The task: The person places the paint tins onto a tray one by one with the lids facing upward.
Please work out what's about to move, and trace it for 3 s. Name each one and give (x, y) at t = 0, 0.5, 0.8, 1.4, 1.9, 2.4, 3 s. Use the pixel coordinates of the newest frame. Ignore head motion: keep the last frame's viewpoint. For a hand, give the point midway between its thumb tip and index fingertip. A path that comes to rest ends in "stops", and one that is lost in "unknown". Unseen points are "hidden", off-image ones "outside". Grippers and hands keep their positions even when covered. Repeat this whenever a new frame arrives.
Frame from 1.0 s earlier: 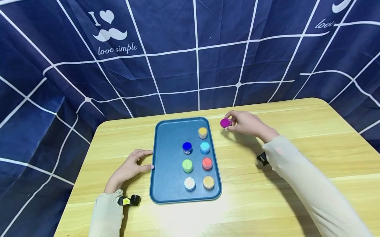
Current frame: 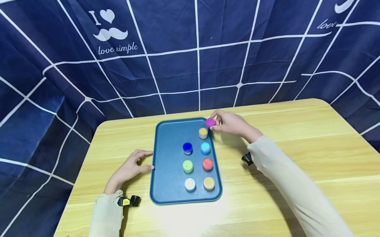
magenta paint tin: (211, 123) (202, 122) (199, 124) (191, 127) (187, 130) stops
right hand: (217, 124) (209, 123) (205, 124) (197, 126) (192, 129) stops

